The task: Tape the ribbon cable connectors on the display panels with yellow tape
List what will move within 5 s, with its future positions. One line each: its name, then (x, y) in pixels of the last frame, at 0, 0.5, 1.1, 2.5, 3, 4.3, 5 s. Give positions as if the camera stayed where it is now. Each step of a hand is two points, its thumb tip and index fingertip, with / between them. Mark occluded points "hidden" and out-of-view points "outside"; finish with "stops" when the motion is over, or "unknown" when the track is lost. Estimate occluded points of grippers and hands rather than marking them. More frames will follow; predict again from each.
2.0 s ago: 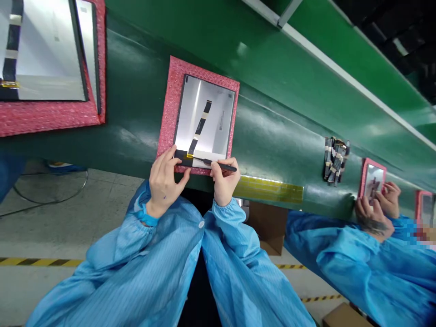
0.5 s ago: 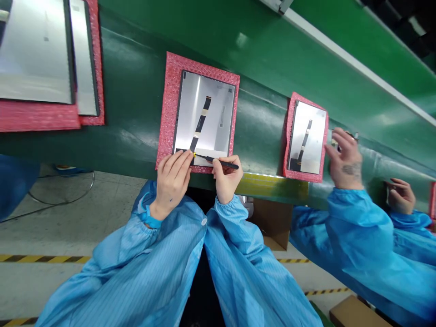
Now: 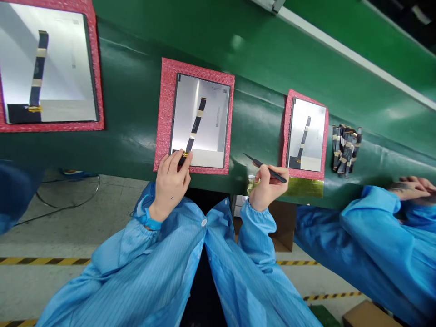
black tweezers: (266, 169) (287, 181) (264, 176) (294, 210) (274, 196) (254, 187) (268, 179)
display panel on pink bubble wrap: (198, 119) (198, 119) (188, 121) (87, 79) stops
display panel on pink bubble wrap: (307, 136) (307, 136) (307, 136) (298, 135) (236, 120) (237, 114) (237, 114)
left hand: (186, 171)/(192, 151) (164, 141)/(154, 132) (157, 120)/(148, 129) (282, 131)/(275, 136) (204, 116)/(205, 113) (218, 198)/(227, 187) (217, 180)/(224, 173)
right hand: (263, 163)/(269, 171) (288, 176)/(290, 184) (264, 173)/(266, 177) (295, 208)/(296, 213) (273, 194)/(277, 199) (251, 183)/(253, 186) (271, 175)/(276, 182)

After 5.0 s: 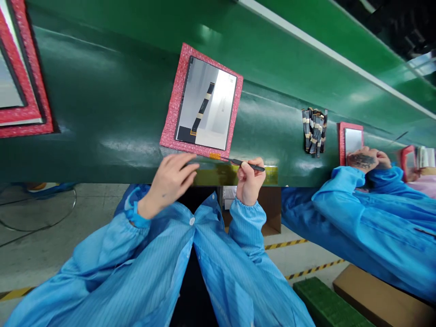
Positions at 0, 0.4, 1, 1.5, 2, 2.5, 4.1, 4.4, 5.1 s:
black tweezers: (243, 163) (228, 146) (221, 142) (222, 143) (221, 143) (250, 148) (261, 154) (260, 157) (237, 174)
display panel on pink bubble wrap: (205, 103) (205, 103) (205, 103) (205, 103) (205, 103) (205, 103) outside outside (36, 89)
left hand: (193, 172)/(201, 163) (190, 159)/(193, 142) (189, 158)/(192, 144) (188, 158)/(191, 144) (194, 159)/(196, 138) (199, 155)/(199, 137) outside unknown
right hand: (244, 159)/(251, 166) (227, 141)/(233, 148) (219, 139)/(226, 144) (219, 139)/(225, 145) (219, 140)/(225, 144) (246, 144)/(252, 150) (259, 149)/(263, 154) (257, 152)/(263, 157) (234, 170)/(237, 174)

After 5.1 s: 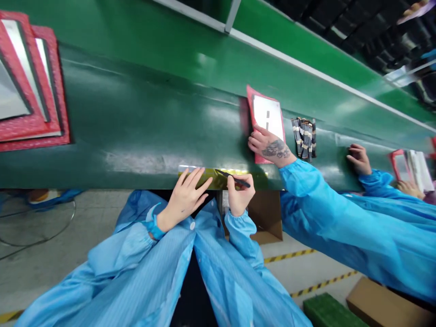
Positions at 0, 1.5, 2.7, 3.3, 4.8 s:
black tweezers: (233, 178) (229, 178) (252, 184) (287, 210) (216, 173)
display panel on pink bubble wrap: (267, 123) (267, 123) (267, 123) (268, 124) (200, 136)
strip of yellow tape pieces: (221, 179) (221, 179) (232, 179) (238, 178) (238, 178)
left hand: (205, 192)/(211, 179) (206, 194)/(212, 179) (207, 176)/(209, 169) (252, 130)/(250, 126) (183, 178)/(183, 171)
right hand: (230, 174)/(234, 178) (224, 176)/(227, 179) (251, 182)/(258, 187) (285, 207)/(290, 213) (212, 170)/(218, 174)

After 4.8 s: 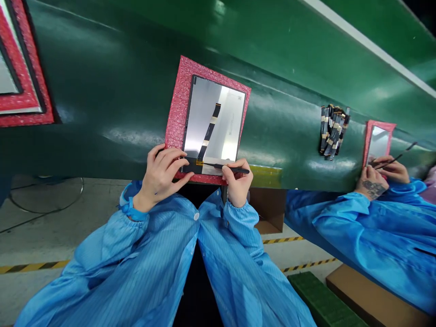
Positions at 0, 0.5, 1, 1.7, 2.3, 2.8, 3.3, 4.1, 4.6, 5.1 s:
black tweezers: (227, 168) (228, 168) (228, 169) (228, 167) (247, 173) (268, 170) (267, 170) (271, 169) (250, 182) (259, 195)
display panel on pink bubble wrap: (211, 123) (211, 123) (211, 123) (211, 123) (211, 123) (211, 123) (211, 128) (211, 136) (129, 104) outside
left hand: (189, 171)/(189, 164) (190, 170)/(188, 166) (189, 171)/(188, 167) (187, 176)/(205, 164) (200, 179)/(203, 159) (195, 182)/(199, 162) (179, 151)/(174, 141) (191, 135)/(192, 127) unknown
right hand: (223, 165)/(229, 169) (223, 165)/(230, 170) (224, 166)/(229, 170) (223, 165)/(229, 170) (242, 167)/(246, 173) (268, 165)/(271, 172) (268, 165)/(270, 172) (269, 165)/(273, 170) (245, 175)/(249, 179) (257, 191)/(259, 197)

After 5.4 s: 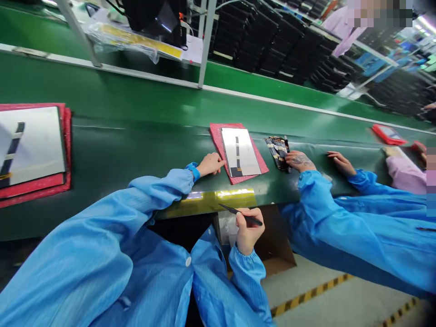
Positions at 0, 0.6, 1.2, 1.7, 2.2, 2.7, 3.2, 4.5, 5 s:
black tweezers: (241, 215) (246, 218) (219, 200) (218, 198) (220, 198) (219, 189) (194, 178) (193, 180) (203, 178)
display panel on pink bubble wrap: (239, 153) (205, 147) (179, 152) stops
left hand: (225, 164)/(222, 168) (184, 142)/(186, 147) (188, 212)/(196, 203) (193, 216)/(198, 204) (194, 216)/(199, 203) (181, 208)/(188, 199) (165, 195)/(168, 185) (167, 195)/(170, 181) (176, 193)/(176, 175)
right hand: (237, 211)/(242, 217) (238, 212)/(242, 217) (215, 199)/(215, 202) (216, 198)/(218, 200) (216, 197)/(219, 199) (215, 187)/(225, 191) (191, 177)/(198, 180) (191, 178)/(197, 182) (200, 176)/(205, 180)

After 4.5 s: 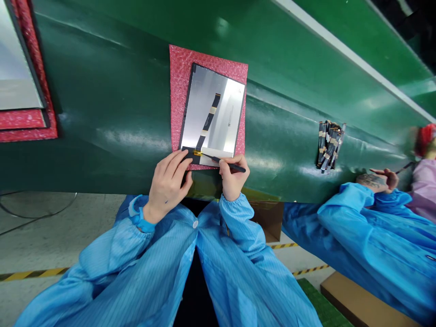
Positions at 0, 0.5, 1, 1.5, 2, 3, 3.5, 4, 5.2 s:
black tweezers: (223, 163) (235, 163) (240, 162) (240, 160) (240, 159) (241, 160) (246, 161) (247, 160) (229, 180)
display panel on pink bubble wrap: (211, 112) (211, 112) (211, 112) (211, 112) (211, 112) (211, 112) (210, 115) hidden outside
strip of yellow tape pieces: (215, 185) (215, 185) (215, 185) (215, 185) (215, 185) (215, 185) (215, 185) (215, 185) (202, 171)
left hand: (188, 173)/(195, 158) (199, 173)/(203, 151) (195, 171)/(198, 149) (193, 167)/(193, 148) (197, 174)/(205, 156) (179, 136)/(172, 127) (185, 110)/(181, 115) unknown
right hand: (221, 159)/(227, 165) (232, 159)/(237, 165) (239, 157)/(244, 163) (240, 157)/(244, 164) (239, 156)/(244, 162) (242, 157)/(246, 163) (247, 157)/(250, 163) (245, 156)/(249, 162) (225, 181)/(226, 184)

